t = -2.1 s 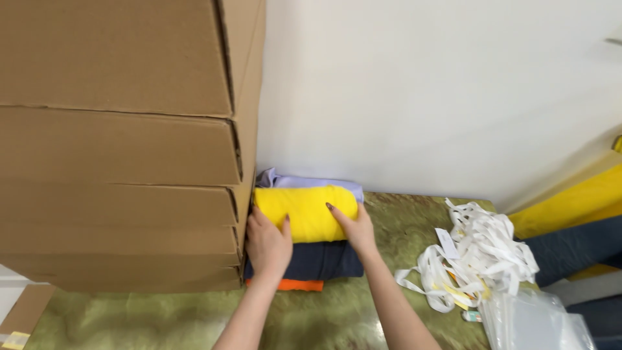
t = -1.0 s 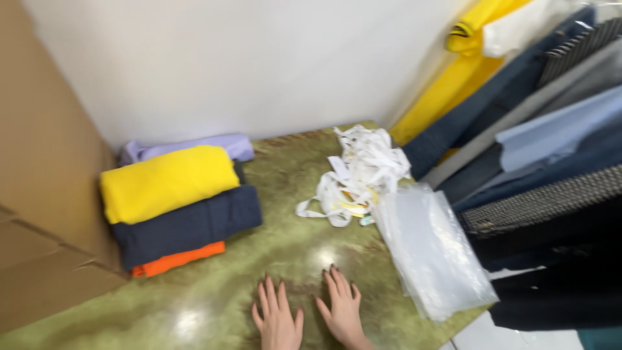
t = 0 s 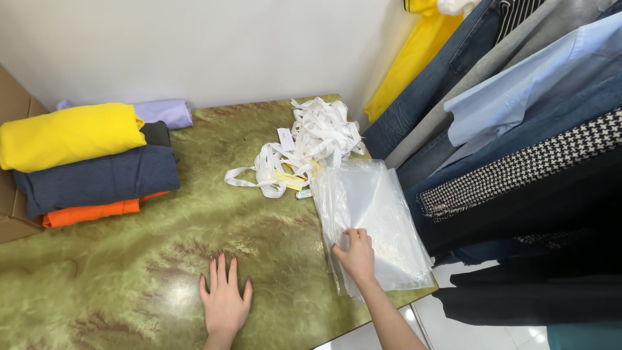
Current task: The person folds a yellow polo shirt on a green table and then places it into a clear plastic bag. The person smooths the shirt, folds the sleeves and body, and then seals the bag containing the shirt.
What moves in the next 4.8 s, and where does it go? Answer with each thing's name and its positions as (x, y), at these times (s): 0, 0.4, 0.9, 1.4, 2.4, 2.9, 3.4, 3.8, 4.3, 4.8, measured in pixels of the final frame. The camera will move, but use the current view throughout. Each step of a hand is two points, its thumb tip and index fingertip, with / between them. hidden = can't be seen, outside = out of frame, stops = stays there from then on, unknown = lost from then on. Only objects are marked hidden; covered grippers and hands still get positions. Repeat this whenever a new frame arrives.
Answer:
clear plastic bag: (374, 227) (375, 227) (377, 227) (376, 226) (395, 224) (346, 221) (239, 278) (221, 276) (220, 282) (259, 262)
left hand: (249, 281)/(234, 259) (249, 281)/(234, 260) (249, 281)/(234, 260) (250, 281)/(234, 260) (248, 282)/(232, 261) (257, 261)/(265, 261) (198, 281)/(202, 266) (129, 293)/(144, 284) (110, 307)/(129, 311) (198, 289)/(209, 291)
right hand: (337, 246)/(345, 235) (339, 244)/(345, 235) (337, 225)/(348, 230) (336, 224)/(343, 230) (378, 197)/(380, 216) (336, 181)/(333, 207) (190, 250)/(179, 267) (288, 234)/(298, 222) (298, 247)/(296, 249) (294, 211)/(310, 195)

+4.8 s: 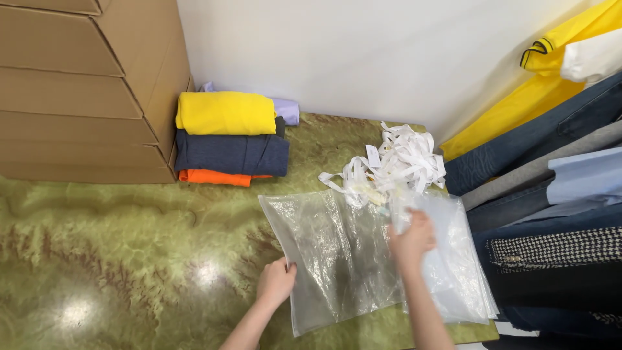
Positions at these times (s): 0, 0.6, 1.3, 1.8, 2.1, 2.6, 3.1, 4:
clear plastic bag: (342, 258) (356, 252) (356, 253) (356, 252) (357, 252) (355, 254) (354, 237) (339, 214)
left hand: (293, 264)/(298, 269) (296, 265)/(297, 255) (288, 268)/(290, 255) (292, 264)/(290, 254) (290, 267)/(293, 257) (276, 265)/(280, 275) (272, 257)/(265, 261) (238, 140)/(244, 87)
right hand: (390, 221)/(408, 211) (292, 251)/(290, 250) (294, 255)/(289, 253) (295, 255)/(289, 253) (295, 257)/(289, 256) (306, 254)/(302, 261) (345, 226)/(347, 240) (312, 222)/(316, 234)

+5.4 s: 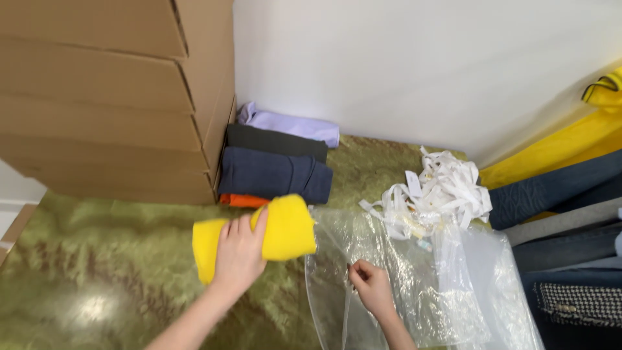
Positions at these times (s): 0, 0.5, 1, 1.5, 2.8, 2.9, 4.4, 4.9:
rolled yellow shirt: (255, 238) (243, 310) (247, 313) (251, 326) (278, 313) (288, 310) (398, 284) (407, 289)
clear plastic bag: (394, 282) (388, 281) (392, 282) (393, 281) (391, 287) (393, 286) (358, 291) (357, 292)
left hand: (251, 250)/(265, 206) (274, 330)/(254, 280) (267, 324)/(250, 277) (278, 337)/(250, 294) (304, 314)/(273, 281) (314, 309)/(282, 275) (404, 269)/(387, 261) (365, 279)/(366, 277)
right hand: (350, 269)/(352, 282) (341, 282)/(345, 294) (345, 283)/(348, 295) (344, 285)/(344, 295) (340, 289)/(343, 300) (342, 287)/(348, 302) (307, 308)/(317, 326) (307, 308)/(315, 323)

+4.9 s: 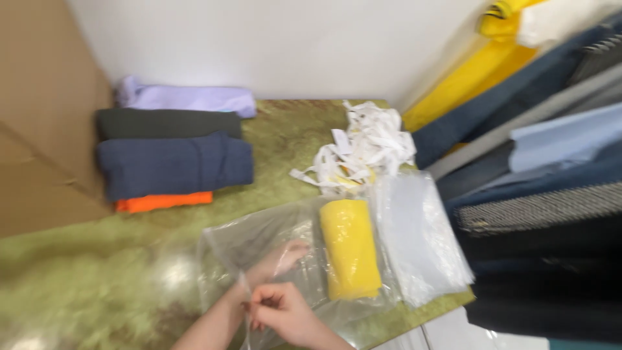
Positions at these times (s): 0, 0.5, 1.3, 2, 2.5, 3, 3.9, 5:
left hand: (308, 249)/(310, 245) (183, 270)/(182, 280) (219, 333)/outside (224, 325)/(212, 344) (217, 334)/(210, 339) (273, 245)/(263, 214) (259, 237)/(248, 210) (221, 282)/(221, 295)
right hand: (243, 306)/(254, 320) (220, 296)/(220, 307) (218, 316)/(212, 288) (238, 283)/(244, 251) (228, 291)/(227, 259) (288, 242)/(300, 216) (278, 259)/(286, 231) (287, 297)/(288, 269)

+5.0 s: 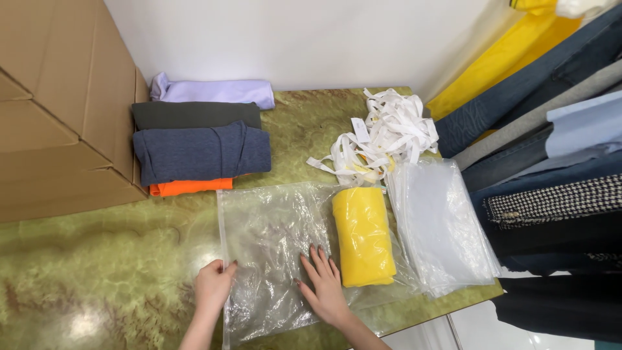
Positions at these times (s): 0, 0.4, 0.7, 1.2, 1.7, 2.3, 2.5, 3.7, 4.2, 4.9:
rolled yellow shirt: (363, 236) (363, 236) (363, 236) (364, 237) (357, 241) (354, 246) (341, 251) (299, 261) (302, 260) (297, 256)
clear plastic bag: (311, 255) (328, 245) (366, 240) (392, 246) (370, 247) (364, 251) (350, 255) (306, 269) (307, 267) (298, 262)
left hand: (237, 263)/(237, 275) (295, 252)/(299, 259) (393, 238)/(386, 245) (399, 239)/(396, 236) (370, 236)/(335, 218) (369, 237)/(337, 230) (353, 241)/(319, 237) (299, 263)/(269, 257) (297, 258)/(277, 256) (294, 267)/(280, 248)
right hand: (298, 281)/(301, 254) (341, 261)/(328, 254) (380, 229)/(377, 221) (435, 218)/(434, 232) (416, 224)/(417, 237) (394, 226)/(391, 234) (383, 229)/(380, 235) (327, 248)/(333, 239) (323, 237)/(322, 235) (305, 241)/(300, 240)

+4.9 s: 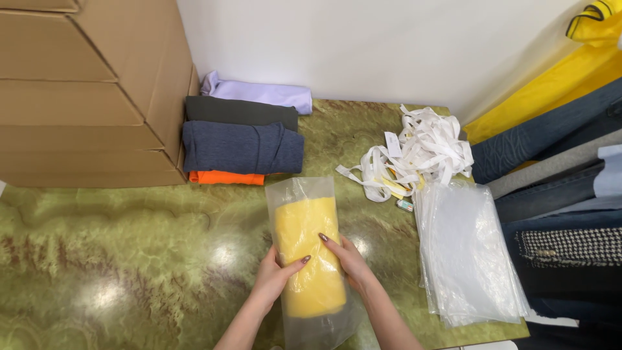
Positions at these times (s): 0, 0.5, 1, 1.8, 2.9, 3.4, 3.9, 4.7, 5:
rolled yellow shirt: (310, 257) (279, 262) (214, 251) (200, 257) (151, 228) (121, 229) (121, 229) hidden hidden
clear plastic bag: (311, 261) (275, 267) (200, 262) (183, 267) (127, 229) (121, 224) (121, 224) hidden hidden
left hand: (309, 258)/(297, 239) (251, 274)/(240, 261) (140, 322)/(103, 328) (176, 326)/(130, 277) (123, 269)/(93, 222) (126, 269)/(95, 220) (329, 282)/(321, 253) (339, 274)/(329, 248) (339, 275)/(328, 249)
right hand: (322, 237)/(317, 236) (256, 254)/(257, 246) (135, 265)/(158, 226) (124, 262)/(147, 227) (120, 272)/(125, 218) (274, 264)/(282, 238) (361, 286)/(371, 267) (433, 276)/(443, 271) (443, 279)/(444, 278)

